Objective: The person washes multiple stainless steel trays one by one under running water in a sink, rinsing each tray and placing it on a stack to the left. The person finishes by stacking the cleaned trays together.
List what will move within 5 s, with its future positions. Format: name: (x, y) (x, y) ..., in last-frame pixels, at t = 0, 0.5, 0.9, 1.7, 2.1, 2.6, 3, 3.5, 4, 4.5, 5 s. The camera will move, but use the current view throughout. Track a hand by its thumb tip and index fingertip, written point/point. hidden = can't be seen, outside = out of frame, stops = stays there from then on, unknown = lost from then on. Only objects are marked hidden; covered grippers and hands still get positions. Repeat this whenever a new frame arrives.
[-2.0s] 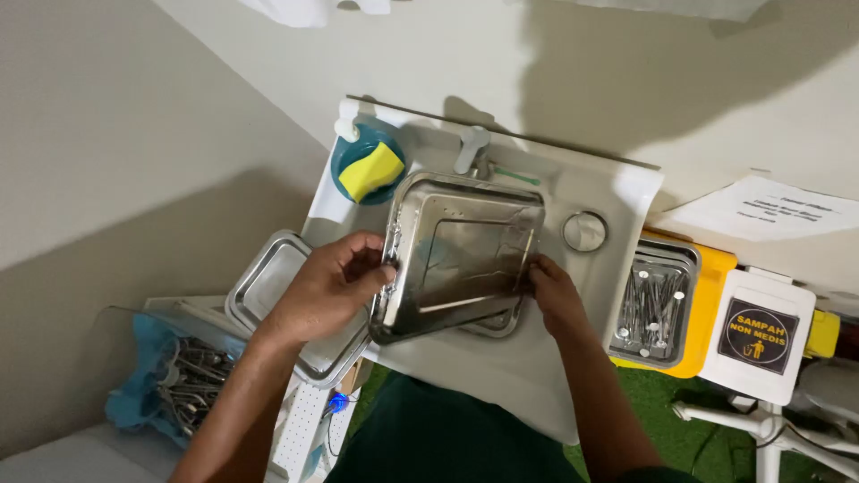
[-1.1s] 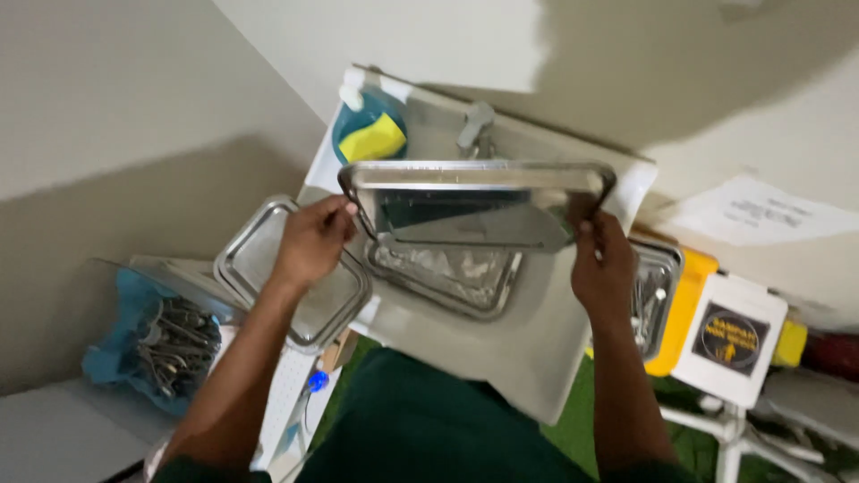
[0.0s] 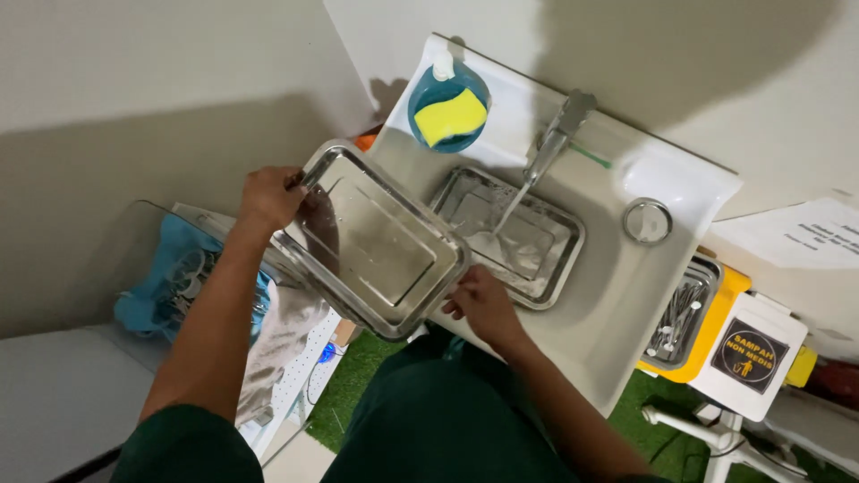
stainless steel tray: (372, 240) (355, 240) (343, 246) stops
stainless steel tray: (506, 236) (506, 236) (506, 236) (502, 244) (512, 246) (540, 252) (510, 232) (510, 228) (554, 241) (578, 242) (546, 220)
left hand: (305, 189)/(305, 182) (294, 184)/(290, 173) (368, 175)/(371, 156) (430, 216)/(418, 210) (429, 223)/(425, 213) (474, 211)/(464, 214) (445, 208)/(434, 196) (453, 194)/(441, 206) (493, 195)/(481, 202) (508, 193)/(493, 201) (484, 183)/(472, 184)
right hand: (454, 286)/(456, 283) (429, 292)/(436, 293) (507, 279)/(513, 274) (563, 260)/(577, 260) (579, 255)/(600, 252) (619, 264)/(633, 257) (582, 232)/(587, 244) (538, 226)/(564, 211) (626, 259)/(653, 240) (652, 268)/(674, 254) (613, 249)/(633, 235)

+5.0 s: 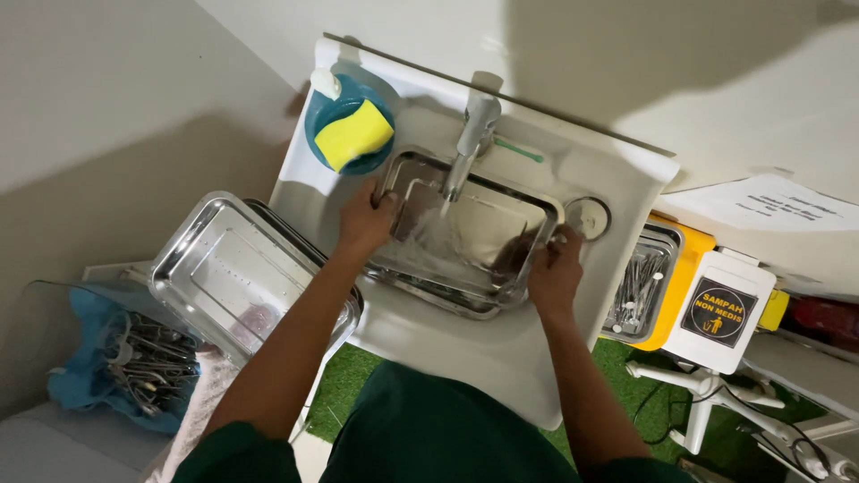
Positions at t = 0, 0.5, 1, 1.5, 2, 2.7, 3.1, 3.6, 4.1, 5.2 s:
stainless steel tray: (464, 228) (450, 221) (438, 212) (447, 219) (431, 233) (511, 295) (547, 316) (485, 269) (463, 251) (460, 264)
left hand: (393, 195)/(384, 196) (377, 194)/(373, 185) (368, 188)/(361, 180) (369, 190)/(361, 194) (358, 208)/(353, 198) (433, 237)/(424, 219) (464, 234)/(476, 245) (390, 227)/(394, 218) (377, 223)/(386, 218) (358, 247)/(357, 246)
right hand: (542, 246)/(562, 228) (533, 237)/(559, 210) (516, 237)/(540, 207) (525, 233)/(553, 207) (516, 238)/(525, 213) (600, 300)/(633, 270) (636, 420)/(630, 405) (559, 349)/(541, 354) (535, 314)/(535, 299) (550, 290)/(566, 269)

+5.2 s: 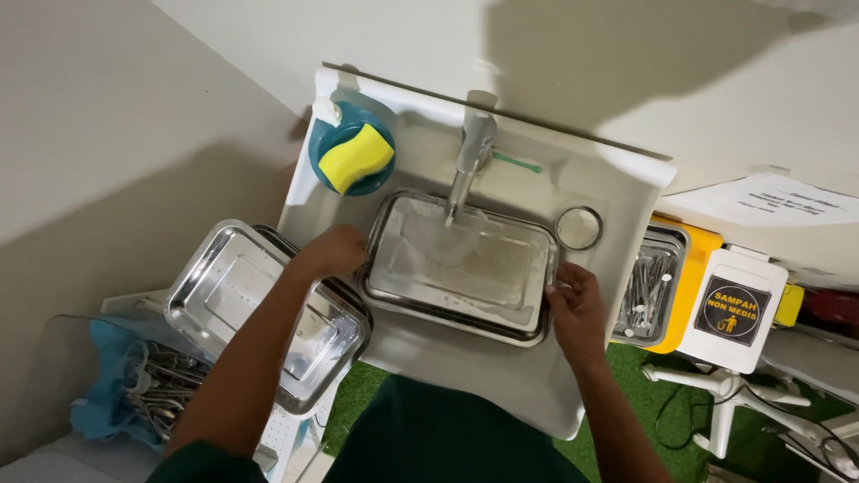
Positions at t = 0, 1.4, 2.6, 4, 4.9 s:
stainless steel tray: (460, 268) (455, 241) (501, 284) (327, 279) (276, 306)
left hand: (360, 257)/(359, 257) (368, 238)/(370, 232) (392, 283)/(386, 278) (219, 393)/(214, 382) (314, 404)/(319, 377)
right hand: (551, 289)/(566, 267) (540, 271)/(544, 251) (606, 310)/(611, 290) (403, 245)/(405, 214) (288, 263)/(276, 259)

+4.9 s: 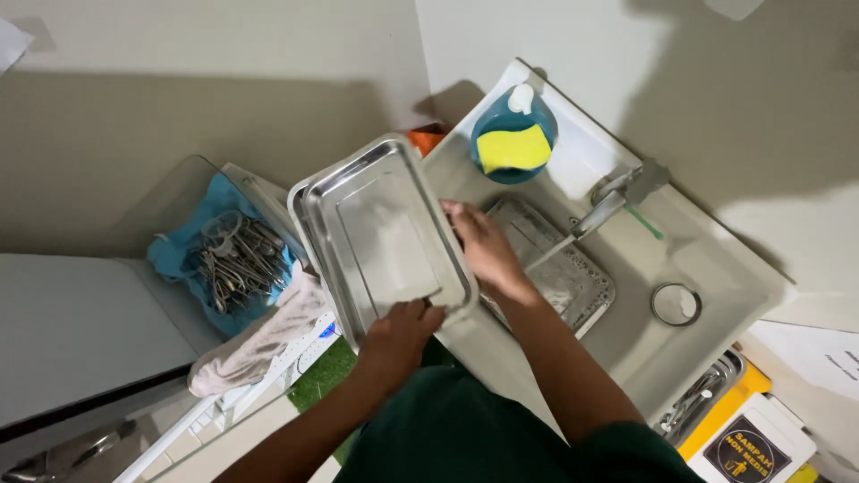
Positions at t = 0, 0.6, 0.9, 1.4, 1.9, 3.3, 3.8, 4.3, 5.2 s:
stainless steel tray: (388, 246) (367, 243) (376, 239) (357, 243) stops
stainless steel tray: (540, 271) (540, 271) (540, 271) (538, 274) (549, 298) (560, 274) (593, 271) (575, 254) (569, 249)
left hand: (421, 333)/(436, 312) (421, 339)/(408, 310) (467, 325)/(440, 294) (482, 247)/(472, 226) (488, 234)/(474, 226) (489, 236)/(476, 222) (514, 221)/(513, 211) (511, 209)/(505, 199) (502, 207)/(494, 203)
right hand: (461, 207)/(442, 202) (549, 288)/(557, 281) (586, 305)/(604, 301) (597, 313)/(610, 307) (616, 329)/(627, 324) (646, 300)/(651, 293) (671, 304)/(684, 297) (649, 291)/(663, 289) (637, 284)/(658, 277)

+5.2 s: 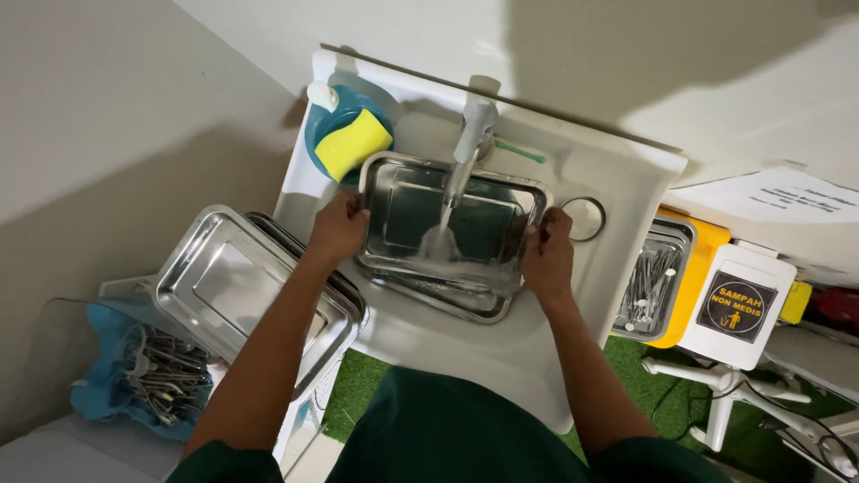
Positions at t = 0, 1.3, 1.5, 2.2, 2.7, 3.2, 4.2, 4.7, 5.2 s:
stainless steel tray: (452, 223) (462, 281) (492, 288) (549, 301) (512, 275) (507, 281) (456, 253) (454, 254) (472, 241)
left hand: (367, 211)/(361, 207) (378, 243)/(377, 236) (406, 246)/(411, 237) (448, 245)/(442, 268) (428, 216)/(431, 222) (427, 227)/(424, 214) (386, 227)/(378, 214) (385, 225)/(372, 210) (405, 213)/(400, 195)
right hand: (534, 226)/(552, 210) (570, 289)/(567, 277) (617, 323)/(603, 293) (653, 326)/(633, 333) (602, 306)/(584, 318) (603, 307)/(581, 312) (542, 274)/(537, 272) (537, 275)/(534, 284) (549, 276)/(546, 277)

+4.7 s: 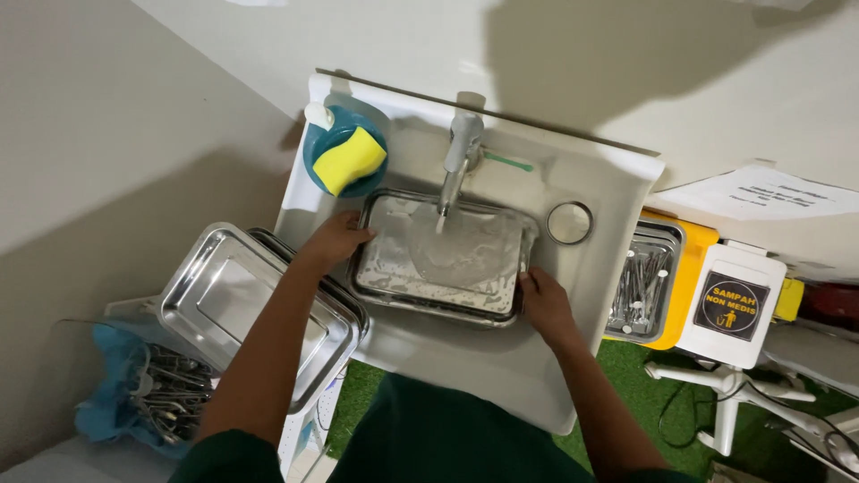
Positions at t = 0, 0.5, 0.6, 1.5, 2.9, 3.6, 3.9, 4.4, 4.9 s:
stainless steel tray: (443, 256) (460, 244) (458, 243) (451, 246) (437, 271) (435, 304) (490, 311) (534, 307) (514, 301)
left hand: (375, 231)/(363, 217) (395, 219)/(390, 203) (392, 218)/(381, 199) (384, 237)/(368, 213) (379, 280)/(377, 256) (355, 300)/(352, 277) (402, 299)/(400, 267) (426, 277)/(424, 243) (410, 270)/(414, 247)
right hand: (524, 273)/(521, 282) (535, 274)/(533, 275) (533, 272)/(534, 272) (532, 262)/(529, 261) (525, 264)/(515, 254) (517, 270)/(509, 284) (599, 307)/(585, 302) (652, 348)/(632, 327) (617, 333)/(605, 324)

